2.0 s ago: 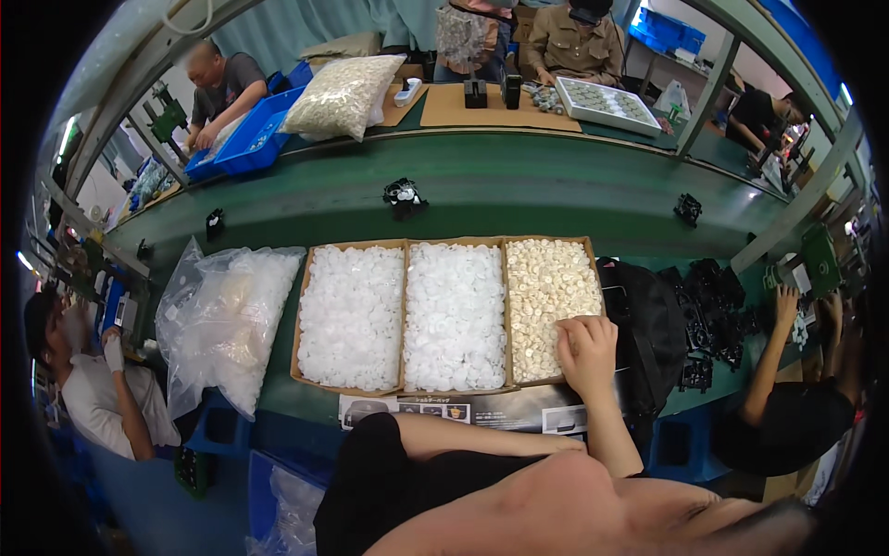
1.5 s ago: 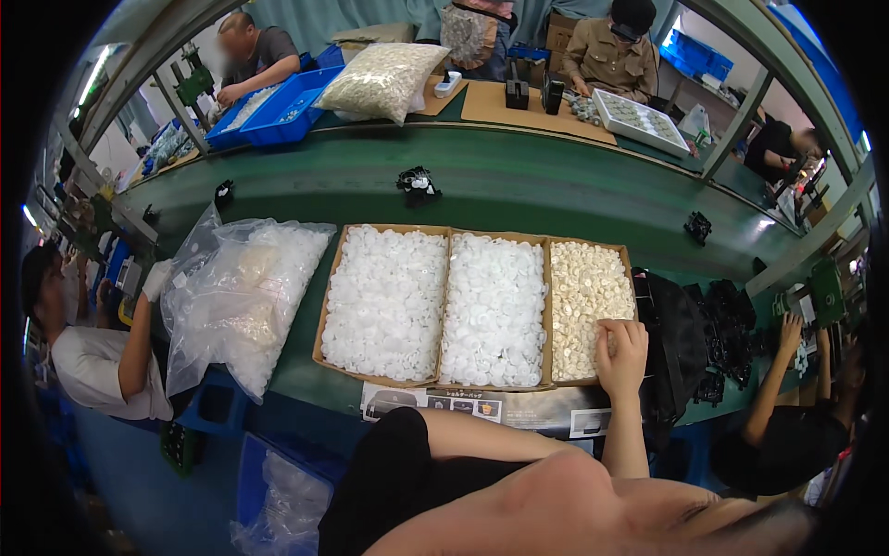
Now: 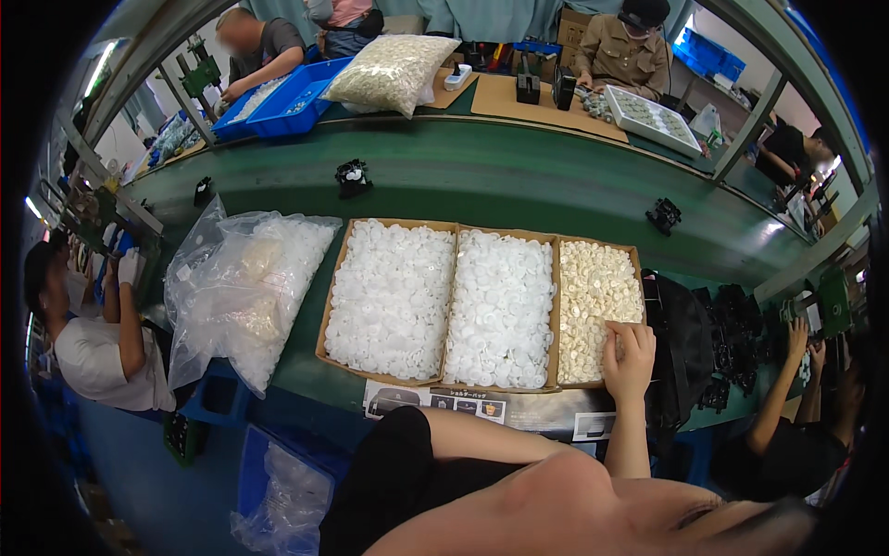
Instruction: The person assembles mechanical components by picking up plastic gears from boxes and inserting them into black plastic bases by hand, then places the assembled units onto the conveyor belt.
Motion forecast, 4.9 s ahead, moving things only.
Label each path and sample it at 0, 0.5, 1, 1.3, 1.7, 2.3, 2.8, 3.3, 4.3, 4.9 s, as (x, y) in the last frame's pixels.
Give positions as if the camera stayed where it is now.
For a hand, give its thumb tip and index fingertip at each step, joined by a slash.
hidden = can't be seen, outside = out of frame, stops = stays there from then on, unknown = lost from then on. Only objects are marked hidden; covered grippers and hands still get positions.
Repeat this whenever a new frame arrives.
black plastic base: (664, 214) (664, 214) (664, 214) (664, 214) (664, 214) (664, 214) (664, 214) (664, 214) (664, 214) (440, 180)
left hand: (579, 479)/(580, 476) (576, 479)/(578, 476) (483, 520)/(486, 514) (575, 479)/(577, 475) (575, 480)/(577, 476) (574, 480)/(576, 475) (573, 480)/(575, 475) (574, 485)/(576, 480) (599, 329)/(613, 326) (432, 201)/(427, 178)

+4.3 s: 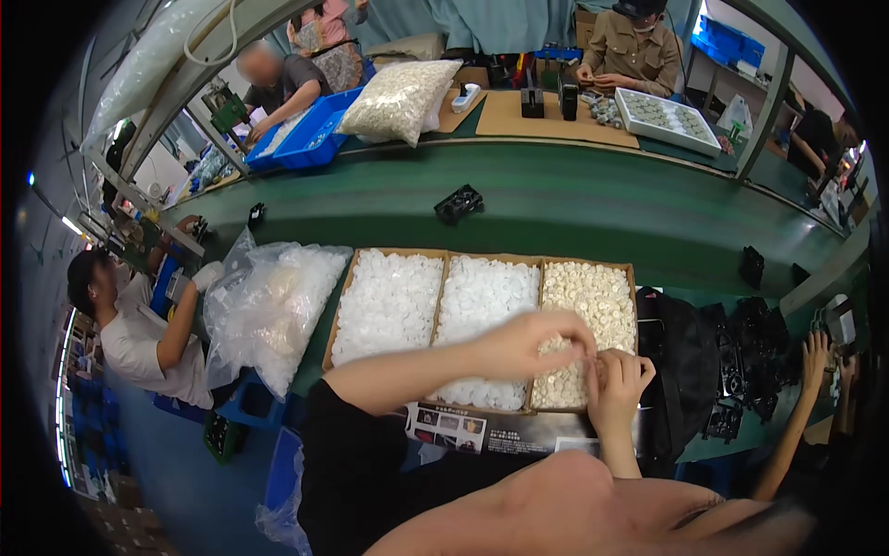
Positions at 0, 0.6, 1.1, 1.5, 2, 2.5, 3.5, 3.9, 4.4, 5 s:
black plastic base: (458, 204) (445, 206) (510, 303) (490, 325) (492, 331) (490, 328) (491, 324) (489, 327) hidden hidden
left hand: (572, 355)/(587, 352) (445, 224)/(440, 202) (505, 324)/(515, 298) (496, 337)/(492, 307) (503, 349)/(498, 314) (502, 345)/(495, 311) (499, 343)/(490, 304) (500, 346)/(490, 305) unknown
right hand: (595, 365)/(601, 355) (591, 368)/(597, 360) (595, 370)/(597, 362) (597, 367)/(596, 360) (598, 366)/(599, 355) (600, 365)/(600, 351) (551, 346)/(550, 323) (511, 340)/(506, 313) (507, 340)/(503, 328) (510, 341)/(506, 332)

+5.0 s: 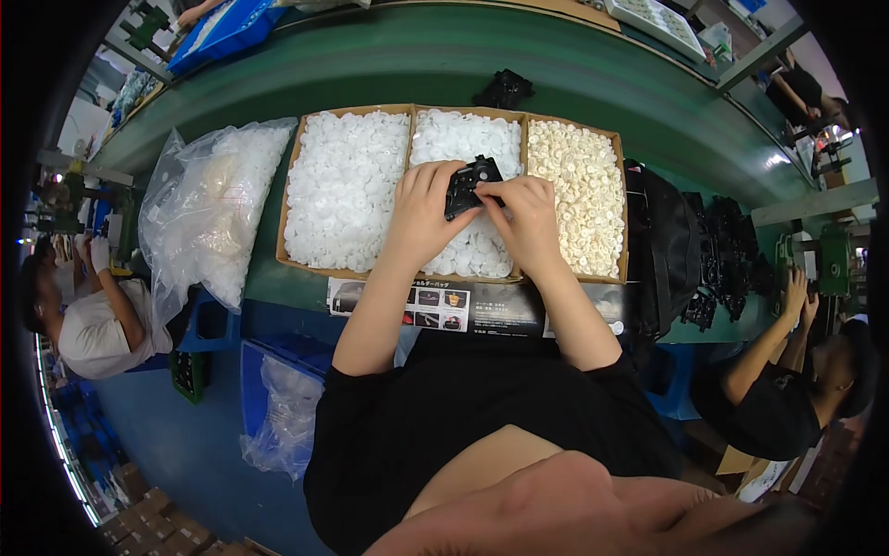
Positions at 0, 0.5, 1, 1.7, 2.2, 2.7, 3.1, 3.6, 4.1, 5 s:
black plastic base: hidden (468, 187) (468, 187) (468, 187) (468, 187) (468, 187) (482, 189) (413, 46) (216, 96) (216, 96)
black plastic base: (504, 90) (504, 90) (504, 90) (504, 90) (504, 90) (504, 90) (504, 90) (504, 90) (291, 95) (472, 188)
white plastic gear: hidden hidden hidden (404, 185) (468, 179) (469, 185) hidden hidden hidden hidden
right hand: (489, 203)/(484, 192) (490, 231)/(492, 222) (492, 243)/(497, 233) (480, 203)/(481, 190) (496, 208)/(497, 197) unknown

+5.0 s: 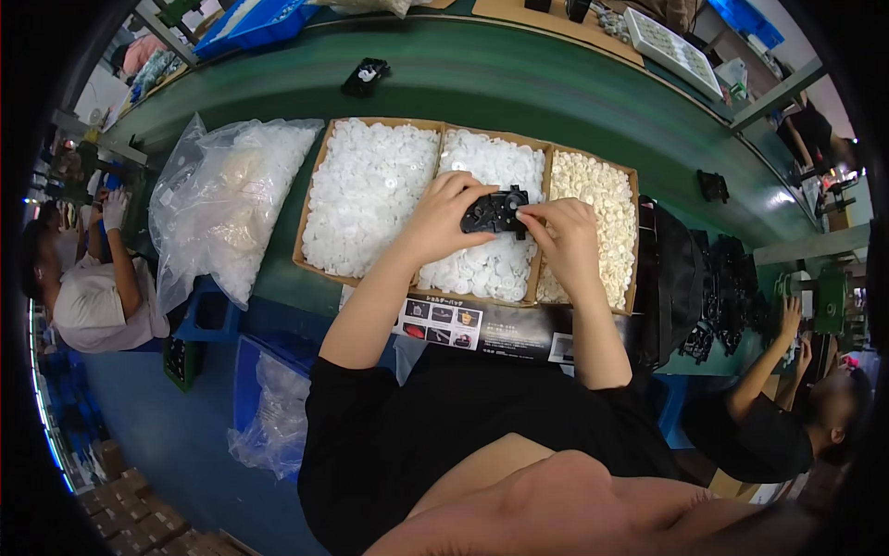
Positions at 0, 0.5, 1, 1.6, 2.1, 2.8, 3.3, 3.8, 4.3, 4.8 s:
black plastic base: (495, 213) (493, 212) (492, 212) (499, 213) (499, 213) (499, 213) (499, 213) (499, 213) (514, 218) (496, 141)
right hand: (528, 222)/(530, 212) (516, 229)/(515, 221) (513, 233)/(517, 226) (511, 244)/(516, 240) (514, 246)/(519, 241) (508, 221)/(509, 213) (551, 230)/(553, 222) (573, 244)/(574, 239) (578, 248)/(578, 243) (570, 243)/(572, 236)

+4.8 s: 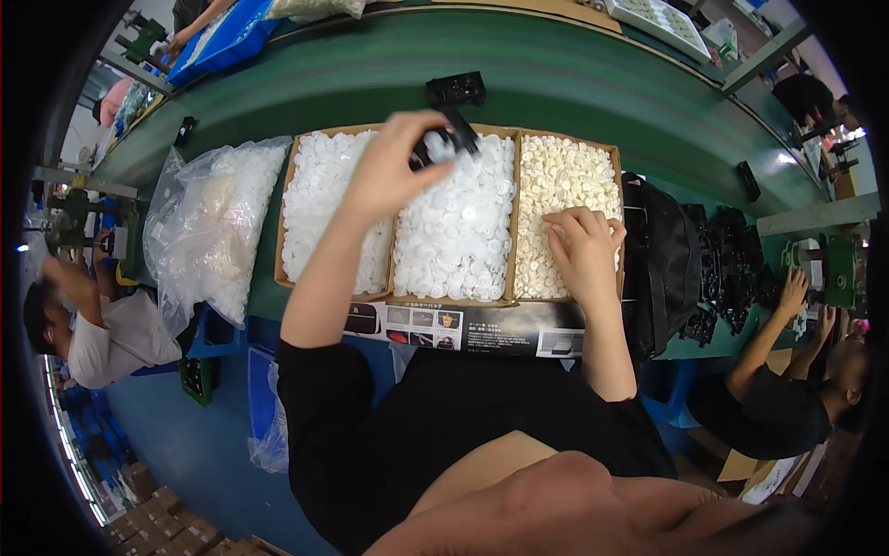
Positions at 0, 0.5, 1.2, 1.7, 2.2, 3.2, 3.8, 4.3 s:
black plastic base: (444, 140) (201, 150) stops
black plastic base: (456, 90) (436, 91) (476, 206) (474, 203) (465, 205) stops
white plastic gear: hidden hidden hidden hidden hidden (471, 231) (467, 212) (465, 214)
left hand: (452, 163)/(441, 117) (439, 106)/(422, 71) (479, 227)/(478, 182) (477, 228)/(479, 185) (372, 202)/(369, 182) (368, 194)/(376, 176) (369, 197)/(375, 174) (365, 193)/(373, 169)
right hand: (551, 231)/(553, 224) (543, 225)/(544, 217) (505, 214)/(505, 207) (479, 227)/(480, 221) (488, 245)/(490, 235) (485, 235)/(488, 234) (479, 209)/(484, 210) (516, 212)/(519, 208)

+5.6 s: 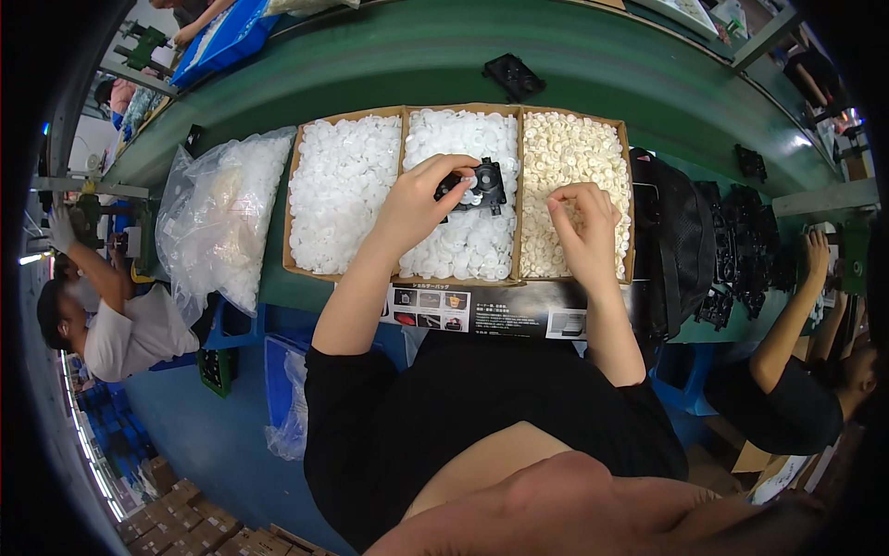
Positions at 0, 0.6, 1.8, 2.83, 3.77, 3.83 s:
black plastic base: (475, 188) (459, 142) (265, 106) stops
black plastic base: (750, 163) (750, 163) (750, 163) (653, 117) (473, 186) (473, 187)
left hand: (468, 188)/(478, 164) (468, 168)/(463, 134) (639, 234)/(689, 159) (630, 124)/(648, 89) (475, 215)/(465, 163) (476, 216)/(466, 164)
right hand: (551, 206)/(553, 204) (557, 196)/(560, 190) (644, 219)/(678, 188) (709, 270)/(728, 250) (552, 196)/(551, 188) (541, 200)/(539, 191)

